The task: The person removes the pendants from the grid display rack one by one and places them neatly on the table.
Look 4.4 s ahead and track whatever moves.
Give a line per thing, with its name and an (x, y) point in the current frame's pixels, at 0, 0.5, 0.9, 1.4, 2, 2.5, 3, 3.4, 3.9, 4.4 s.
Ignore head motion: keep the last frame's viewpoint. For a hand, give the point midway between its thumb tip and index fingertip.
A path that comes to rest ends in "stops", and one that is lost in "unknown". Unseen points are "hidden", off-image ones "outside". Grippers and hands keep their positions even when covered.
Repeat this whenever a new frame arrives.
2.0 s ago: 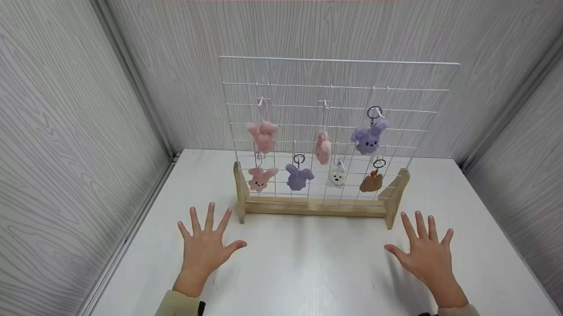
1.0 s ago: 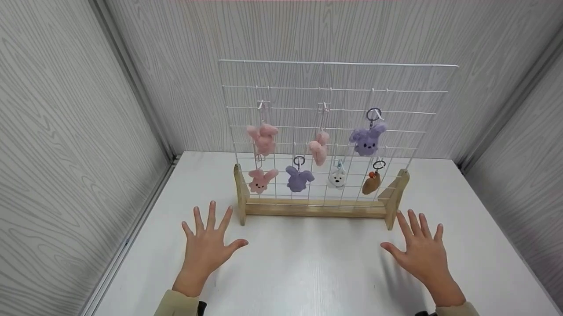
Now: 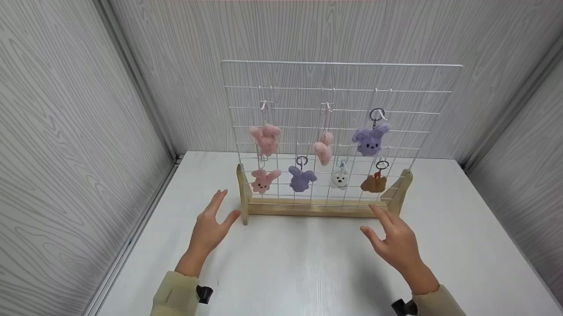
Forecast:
left hand: (230, 196) (227, 185) (228, 175) (232, 168) (234, 160) stops
right hand: (360, 212) (337, 202) (322, 192) (304, 181) (284, 160) (274, 135) (272, 118) (268, 106) (262, 102) (260, 105)

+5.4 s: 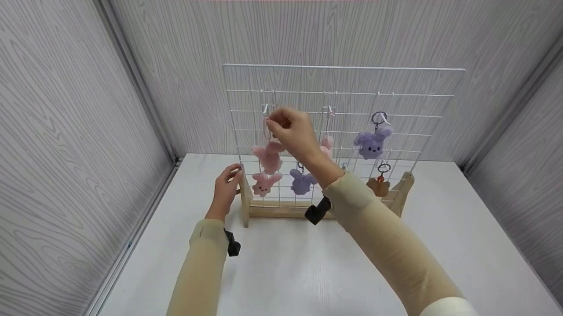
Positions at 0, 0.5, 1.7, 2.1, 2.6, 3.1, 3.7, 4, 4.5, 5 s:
pink plush bunny keychain: (270, 158) (275, 177) (274, 230) (274, 240) (271, 258) (265, 274) (265, 268) (265, 265) stops
right hand: (263, 119) (268, 141) (269, 200) (267, 214) (265, 233) (258, 249) (258, 241) (260, 234) (267, 230) (271, 226)

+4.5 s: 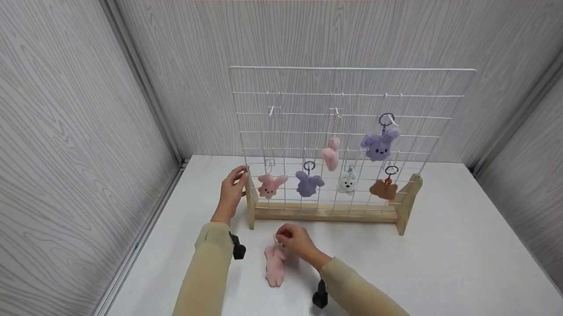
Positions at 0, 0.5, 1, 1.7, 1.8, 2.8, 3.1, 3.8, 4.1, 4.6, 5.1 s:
right hand: (272, 232) (277, 229) (280, 226) (289, 220) (291, 218) (314, 204) (323, 197) (340, 172) (345, 158) (345, 135) (340, 116)

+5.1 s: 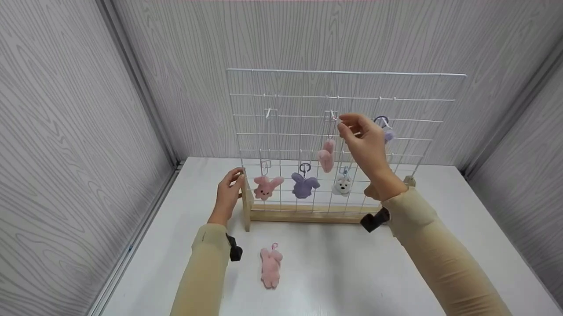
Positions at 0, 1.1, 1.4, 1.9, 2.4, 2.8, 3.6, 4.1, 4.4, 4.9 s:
pink plush bunny keychain: (326, 156) (325, 156) (328, 159) (328, 168) (325, 181) (321, 196) (317, 217) (313, 229) (308, 241) (302, 254)
right hand: (335, 119) (330, 117) (332, 118) (332, 127) (329, 144) (324, 160) (319, 187) (314, 201) (308, 212) (302, 228)

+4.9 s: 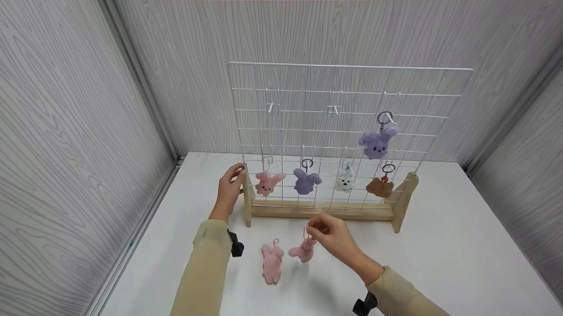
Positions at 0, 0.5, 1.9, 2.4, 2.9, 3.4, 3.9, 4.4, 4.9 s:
pink plush bunny keychain: (304, 250) (298, 264) (297, 267) (296, 267) (297, 266) stops
right hand: (304, 224) (297, 237) (294, 241) (295, 235) (294, 233) (294, 231) (297, 230) (300, 230) (304, 229)

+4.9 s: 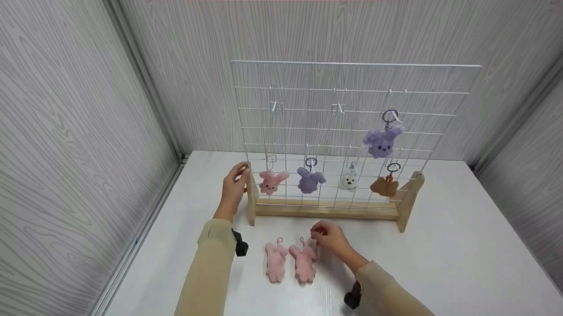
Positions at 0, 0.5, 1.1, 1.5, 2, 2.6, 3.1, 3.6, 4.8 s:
right hand: (308, 228) (316, 228) (325, 229) (335, 224) (357, 208) (385, 181) (406, 150) (403, 129) (389, 111)

